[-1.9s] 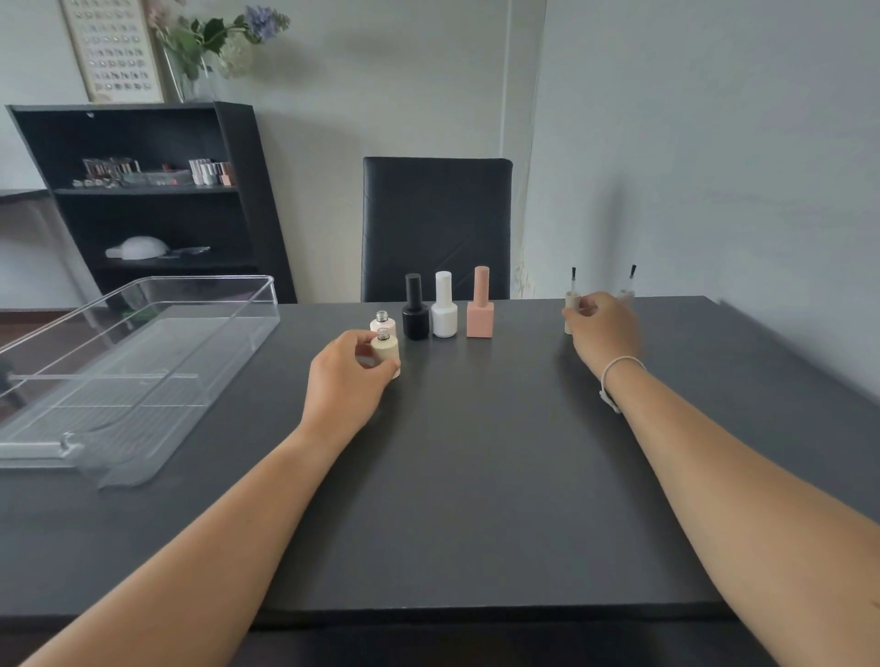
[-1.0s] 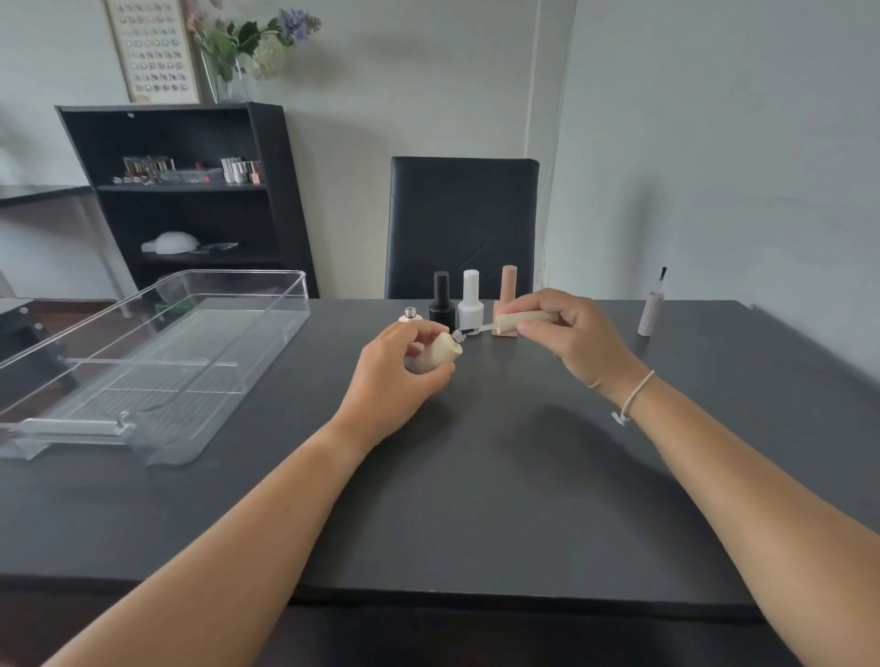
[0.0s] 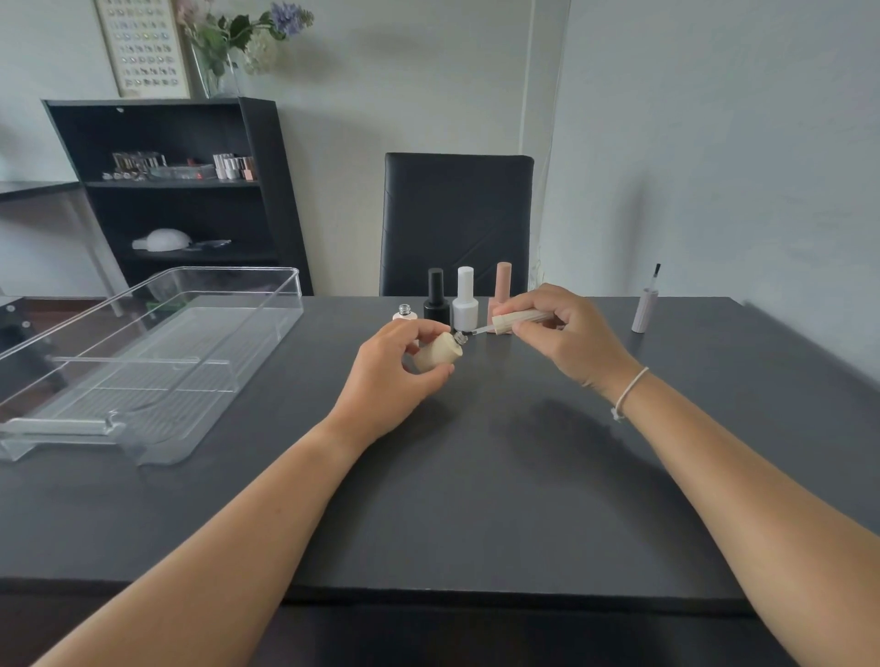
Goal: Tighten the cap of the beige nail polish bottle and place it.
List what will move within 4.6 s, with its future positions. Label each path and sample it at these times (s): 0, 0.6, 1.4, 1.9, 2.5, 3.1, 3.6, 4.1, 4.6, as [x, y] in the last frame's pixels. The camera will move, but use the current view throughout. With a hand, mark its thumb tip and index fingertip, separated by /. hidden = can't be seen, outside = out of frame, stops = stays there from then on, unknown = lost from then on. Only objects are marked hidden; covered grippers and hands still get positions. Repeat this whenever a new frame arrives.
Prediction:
beige brush cap: [521, 320] [519, 323] [516, 327] [494, 338] stops
right hand: [514, 322]/[491, 315] [510, 325]/[490, 321] [508, 329]/[487, 327] [490, 342]/[469, 337] [483, 336]/[488, 348] [485, 328]/[496, 344] [488, 335]/[492, 339] stops

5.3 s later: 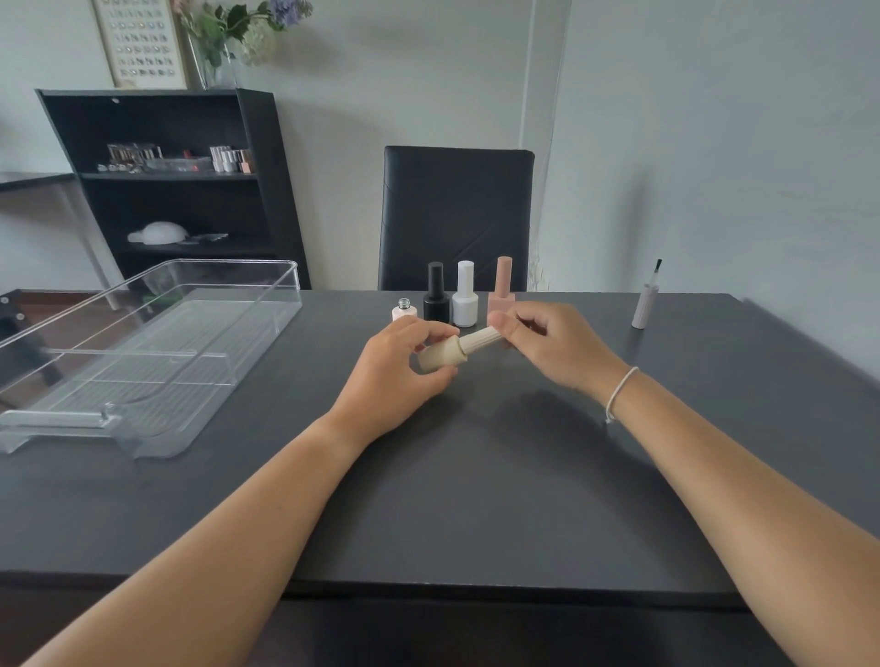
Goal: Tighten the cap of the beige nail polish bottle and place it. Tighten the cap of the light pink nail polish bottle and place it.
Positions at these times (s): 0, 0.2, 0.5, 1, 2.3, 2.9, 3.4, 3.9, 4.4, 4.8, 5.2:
beige nail polish bottle: [441, 353] [441, 354] [441, 353] [443, 351] [540, 316] stops
beige brush cap: [487, 334] [488, 333] [486, 332] [487, 327] [545, 276] [541, 272] stops
light pink brush cap: [645, 307] [645, 307] [645, 307] [645, 307] [645, 307] [645, 307] [645, 307] [645, 307] [649, 292] [646, 278] [523, 282]
left hand: [453, 365]/[460, 333] [453, 365]/[460, 333] [453, 364]/[461, 332] [455, 362]/[460, 329] [474, 387]/[472, 373] [470, 379]/[469, 367] [413, 322]/[381, 293] [428, 324]/[398, 301] [413, 326]/[402, 306] [416, 322]/[406, 301] [424, 326]/[418, 300]
right hand: [490, 314]/[507, 345] [489, 330]/[497, 335] [489, 317]/[506, 343] [489, 320]/[497, 330] [548, 262]/[546, 267] [543, 278]/[545, 262] [612, 262]/[616, 259] [637, 282]/[674, 269] [648, 291]/[641, 291] [644, 277]/[636, 282] [506, 285]/[489, 281]

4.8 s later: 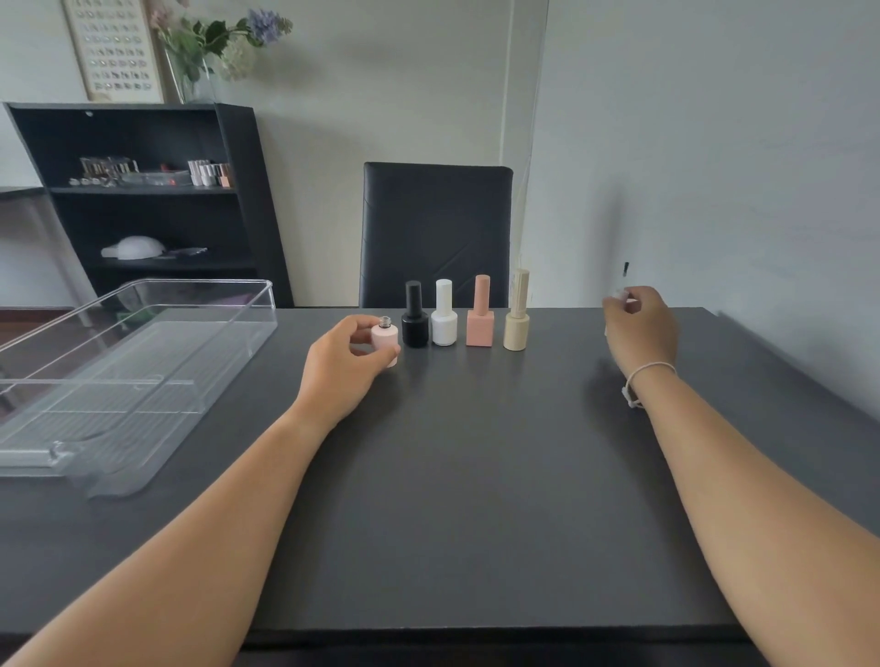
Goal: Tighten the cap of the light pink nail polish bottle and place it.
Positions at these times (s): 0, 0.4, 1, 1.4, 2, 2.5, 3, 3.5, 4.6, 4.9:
light pink nail polish bottle: [385, 341] [386, 340] [393, 346] [393, 345] [399, 351] [403, 355] stops
light pink brush cap: [620, 300] [497, 308] [483, 330] [482, 331] [481, 334] [464, 338] [457, 338] stops
left hand: [394, 343]/[384, 321] [403, 347]/[396, 321] [408, 357]/[409, 329] [410, 358]/[412, 327] [416, 362]/[419, 332] [423, 369]/[427, 336] [428, 369]/[434, 337] stops
right hand: [620, 295]/[613, 298] [484, 306]/[467, 300] [459, 337]/[462, 331] [459, 336]/[460, 331] [458, 340]/[458, 335] [459, 344]/[442, 331] [454, 345]/[448, 336] [449, 338]/[450, 350] [454, 337]/[464, 346] [451, 339]/[454, 342]

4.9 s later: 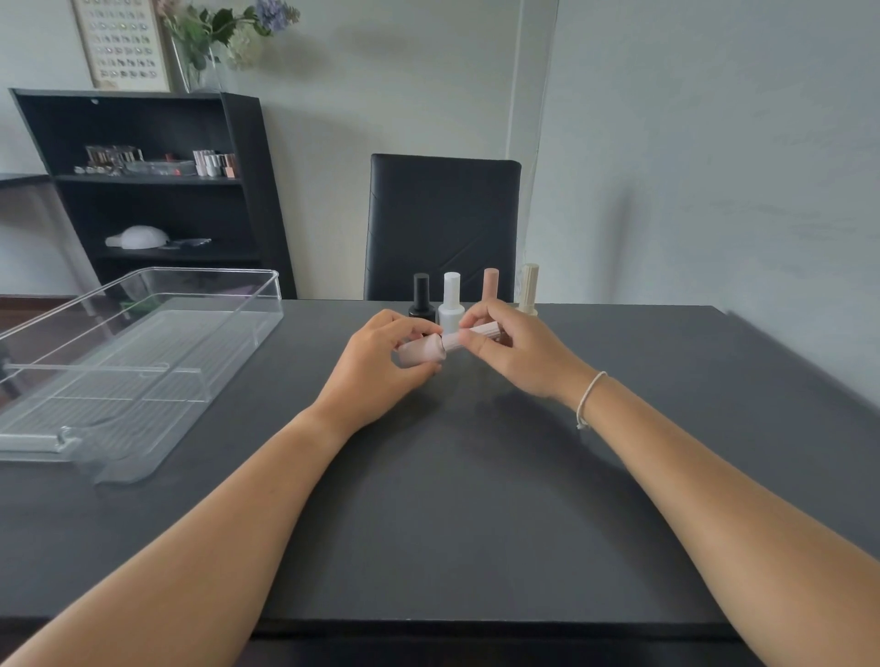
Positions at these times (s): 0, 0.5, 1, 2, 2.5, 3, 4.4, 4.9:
light pink nail polish bottle: [419, 349] [419, 350] [420, 350] [419, 350] [418, 350] [419, 350] [554, 332] [554, 331]
light pink brush cap: [470, 336] [468, 335] [468, 335] [466, 335] [465, 336] [466, 334] [561, 292] [562, 292]
left hand: [440, 365]/[444, 330] [439, 364]/[442, 328] [441, 364]/[444, 328] [439, 365]/[443, 328] [438, 365]/[442, 328] [439, 365]/[442, 328] [450, 386]/[452, 376] [444, 368]/[446, 352]
right hand: [459, 332]/[463, 335] [465, 323]/[475, 339] [468, 323]/[480, 341] [469, 329]/[475, 333] [470, 333]/[474, 333] [468, 330]/[475, 330] [557, 273]/[556, 276] [557, 248]/[562, 238]

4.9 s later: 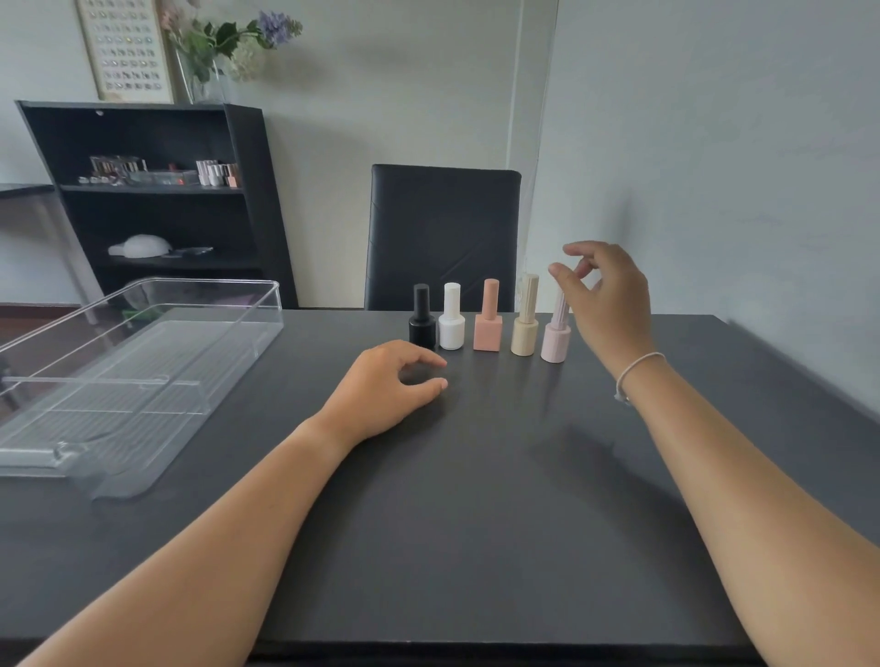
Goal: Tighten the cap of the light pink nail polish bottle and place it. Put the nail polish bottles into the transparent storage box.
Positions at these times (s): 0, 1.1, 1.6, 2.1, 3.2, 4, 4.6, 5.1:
black nail polish bottle: [422, 322] [421, 322] [355, 278] [200, 259] [229, 305] stops
white nail polish bottle: [451, 322] [449, 323] [402, 319] [268, 271] [256, 306] stops
left hand: [444, 381]/[447, 364] [423, 297]/[425, 278] [361, 250]/[361, 231] [207, 227]/[203, 208] [233, 277]/[231, 262] [246, 239]/[248, 225] [504, 247]/[513, 232] [535, 281]/[540, 271]
right hand: [557, 261]/[563, 250] [452, 286]/[450, 280] [406, 278]/[406, 279] [272, 223]/[277, 226] [246, 265]/[251, 267] [306, 252]/[309, 247] [560, 248]/[558, 239] [566, 286]/[564, 285]

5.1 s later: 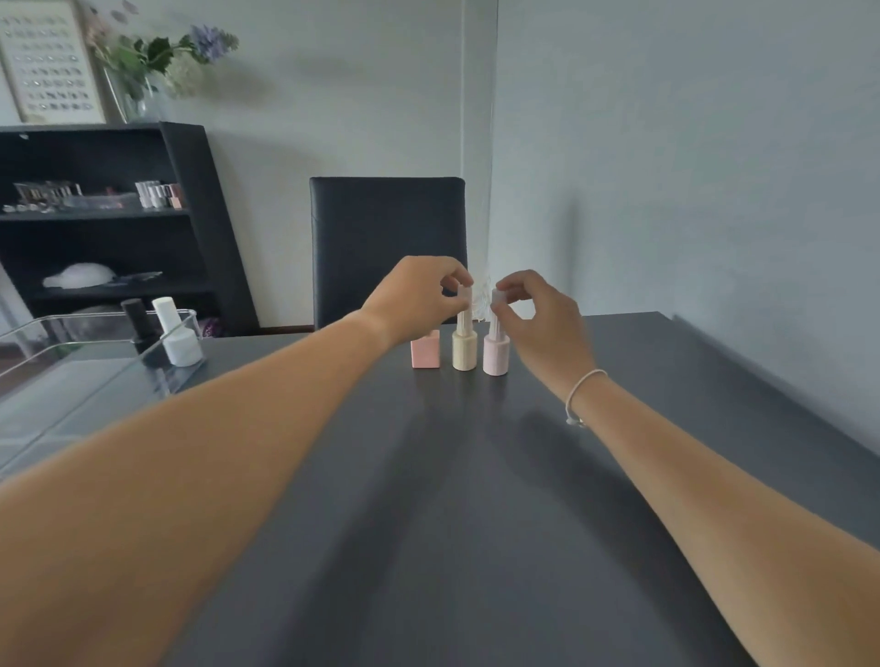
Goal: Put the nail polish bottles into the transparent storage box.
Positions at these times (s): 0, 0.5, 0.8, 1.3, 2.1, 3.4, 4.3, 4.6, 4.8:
beige nail polish bottle: [465, 351] [459, 341] [347, 304] [37, 328] [80, 348] [95, 348] stops
beige brush cap: [465, 308] [457, 298] [332, 254] [9, 279] [60, 311] hidden [77, 310] stops
light pink nail polish bottle: [496, 355] [493, 360] [395, 351] [132, 337] [107, 344] [122, 348] stops
light pink brush cap: [498, 314] [492, 314] [389, 300] [114, 279] [88, 306] [105, 310] stops
left hand: [466, 292]/[473, 282] [457, 276]/[459, 272] [330, 225]/[329, 221] [0, 247]/[1, 242] [53, 286]/[52, 282] [77, 257]/[90, 250] [426, 310]/[431, 281] [421, 306]/[434, 291] [412, 310]/[426, 297]
right hand: [499, 296]/[497, 295] [490, 290]/[492, 290] [380, 269]/[384, 269] [94, 247]/[93, 240] [66, 282]/[72, 281] [164, 303]/[168, 293] [451, 365]/[462, 341] [446, 372]/[460, 359] [445, 371]/[459, 363]

